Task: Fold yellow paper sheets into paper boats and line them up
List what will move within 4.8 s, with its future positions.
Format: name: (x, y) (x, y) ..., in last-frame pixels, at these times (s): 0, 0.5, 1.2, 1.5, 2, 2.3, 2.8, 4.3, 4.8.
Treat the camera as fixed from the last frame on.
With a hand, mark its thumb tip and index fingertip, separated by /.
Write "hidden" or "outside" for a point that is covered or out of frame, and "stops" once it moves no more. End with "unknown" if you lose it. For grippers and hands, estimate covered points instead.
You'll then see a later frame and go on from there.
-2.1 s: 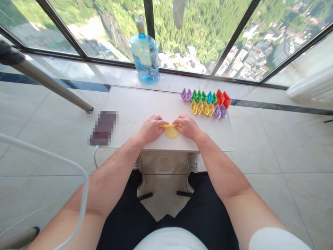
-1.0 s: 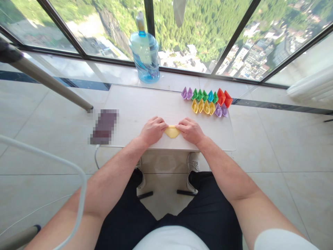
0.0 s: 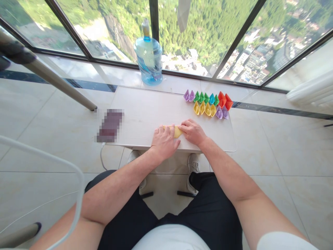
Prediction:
yellow folded paper: (177, 132) (178, 130) (173, 131) (173, 127) (173, 111) (174, 116) (173, 118) (174, 122) (173, 122)
left hand: (180, 141)/(174, 126) (180, 140)/(175, 127) (175, 137)/(165, 124) (166, 127)/(158, 115) (180, 114)/(172, 117) (179, 116)/(172, 116) (178, 117)/(170, 117) (173, 121)/(175, 114) (174, 123)/(177, 124)
right hand: (183, 129)/(177, 128) (193, 129)/(188, 124) (180, 130)/(180, 130) (180, 131)/(181, 128) (175, 123)/(178, 122) (173, 121)/(176, 122) (173, 122)/(174, 122) (178, 120)/(174, 114) (175, 122)/(174, 116)

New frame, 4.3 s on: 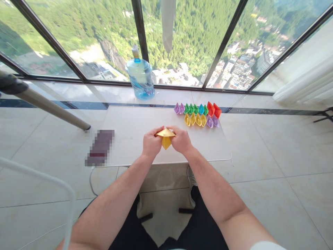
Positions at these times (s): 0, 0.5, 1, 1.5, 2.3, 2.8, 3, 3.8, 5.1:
yellow folded paper: (166, 136) (165, 137) (169, 133) (167, 132) (161, 134) (160, 135) (160, 134) (156, 128) (163, 136)
left hand: (165, 136)/(166, 128) (166, 138)/(169, 138) (170, 141)/(169, 127) (166, 136)/(162, 125) (154, 127)/(156, 128) (155, 127)/(157, 128) (155, 127)/(157, 127) (148, 123)/(149, 123) (165, 129)/(162, 128)
right hand: (170, 134)/(165, 128) (167, 136)/(166, 130) (170, 131)/(170, 126) (168, 131)/(170, 121) (158, 147)/(156, 139) (157, 148)/(153, 141) (161, 148)/(154, 139) (161, 133)/(162, 129) (165, 133)/(161, 128)

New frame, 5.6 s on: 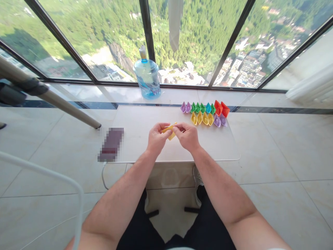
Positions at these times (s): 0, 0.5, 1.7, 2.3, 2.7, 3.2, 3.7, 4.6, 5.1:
left hand: (174, 130)/(169, 126) (173, 129)/(172, 129) (172, 136)/(172, 135) (173, 136)/(171, 140) (172, 129)/(169, 128) (172, 128)/(172, 125) (172, 127)/(171, 127) (170, 131)/(171, 131) (171, 131)/(171, 129)
right hand: (174, 128)/(172, 129) (176, 134)/(175, 134) (181, 130)/(183, 134) (181, 130)/(184, 134) (178, 132)/(181, 137) (174, 133)/(175, 135) (176, 130)/(175, 129) stops

